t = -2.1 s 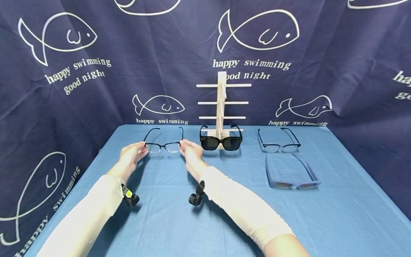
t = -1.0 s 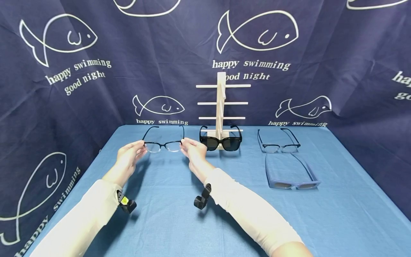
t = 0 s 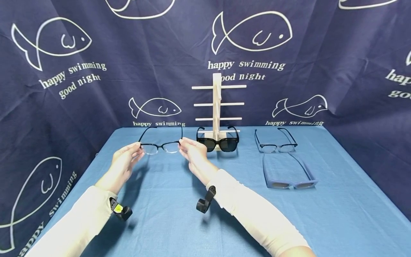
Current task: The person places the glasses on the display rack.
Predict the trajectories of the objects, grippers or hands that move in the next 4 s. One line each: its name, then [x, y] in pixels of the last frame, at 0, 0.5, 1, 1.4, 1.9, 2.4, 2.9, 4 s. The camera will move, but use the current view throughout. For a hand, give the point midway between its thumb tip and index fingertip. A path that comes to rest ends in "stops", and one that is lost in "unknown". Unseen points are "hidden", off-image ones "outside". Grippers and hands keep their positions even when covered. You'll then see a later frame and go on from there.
black-framed clear eyeglasses: [160, 146] [162, 146] [165, 146] [168, 147] [171, 145] [175, 145] [178, 144] [192, 147]
left hand: [142, 145] [143, 145] [146, 144] [149, 145] [152, 142] [155, 141] [159, 141] [173, 142]
right hand: [183, 140] [186, 139] [190, 139] [194, 139] [198, 139] [202, 138] [205, 138] [221, 138]

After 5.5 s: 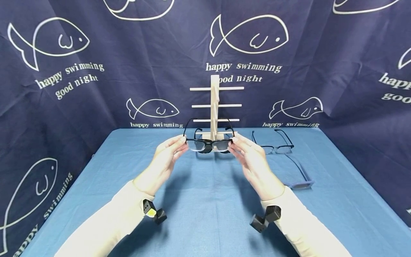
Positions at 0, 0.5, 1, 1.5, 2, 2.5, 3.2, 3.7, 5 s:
black-framed clear eyeglasses: [209, 143] [211, 141] [214, 140] [214, 138] [214, 136] [215, 135] stops
left hand: [189, 138] [192, 135] [196, 134] [196, 133] [196, 132] [197, 131] stops
right hand: [239, 137] [240, 135] [243, 132] [242, 131] [242, 129] stops

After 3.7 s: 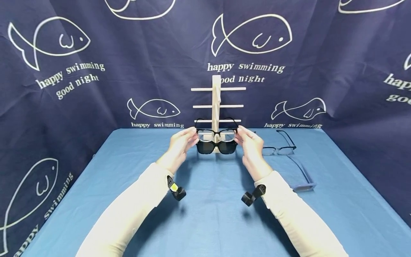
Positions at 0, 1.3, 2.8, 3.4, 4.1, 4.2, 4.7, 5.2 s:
left hand: [199, 130] [199, 129] [197, 128] [198, 131] [205, 133] [207, 134] [212, 135] [217, 141]
right hand: [242, 127] [245, 127] [253, 129] [263, 132] [270, 132] [270, 132] [277, 135] [285, 137]

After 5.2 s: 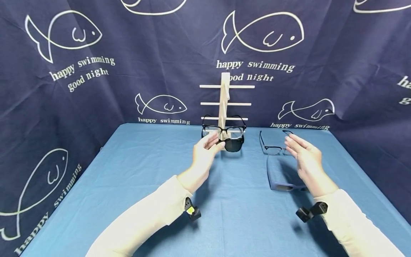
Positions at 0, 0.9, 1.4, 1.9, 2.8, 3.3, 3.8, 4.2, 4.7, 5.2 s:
blue-framed sunglasses: [293, 186] [293, 186] [293, 186] [293, 186] [293, 186] [293, 186] [293, 186] [304, 190] stops
left hand: [224, 138] [238, 145] [244, 147] [250, 149] [264, 159] [270, 167] [275, 170] [277, 173] [278, 178] [278, 180]
right hand: [293, 137] [304, 143] [310, 145] [316, 150] [319, 158] [322, 164] [320, 170] [320, 175] [319, 177] [317, 179]

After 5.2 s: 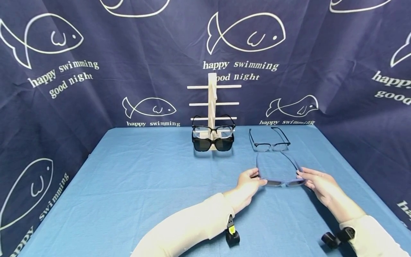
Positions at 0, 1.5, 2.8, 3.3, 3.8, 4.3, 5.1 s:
blue-framed sunglasses: [283, 182] [277, 180] [279, 172] [279, 170] [278, 164] [276, 160] [275, 150]
left hand: [267, 176] [260, 172] [262, 164] [262, 162] [260, 154] [259, 150] [256, 141]
right hand: [304, 173] [302, 172] [306, 167] [307, 165] [307, 159] [306, 156] [305, 146]

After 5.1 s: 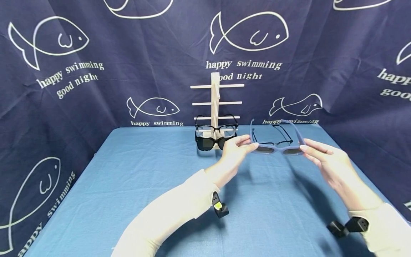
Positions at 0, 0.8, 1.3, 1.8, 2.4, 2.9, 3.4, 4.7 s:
blue-framed sunglasses: [278, 149] [275, 142] [273, 140] [267, 139] [262, 137] [258, 136] [252, 134] [241, 134]
left hand: [259, 140] [256, 133] [253, 131] [247, 129] [241, 127] [238, 127] [232, 126] [220, 126]
right hand: [309, 145] [306, 137] [303, 134] [296, 133] [292, 132] [288, 131] [281, 128] [268, 127]

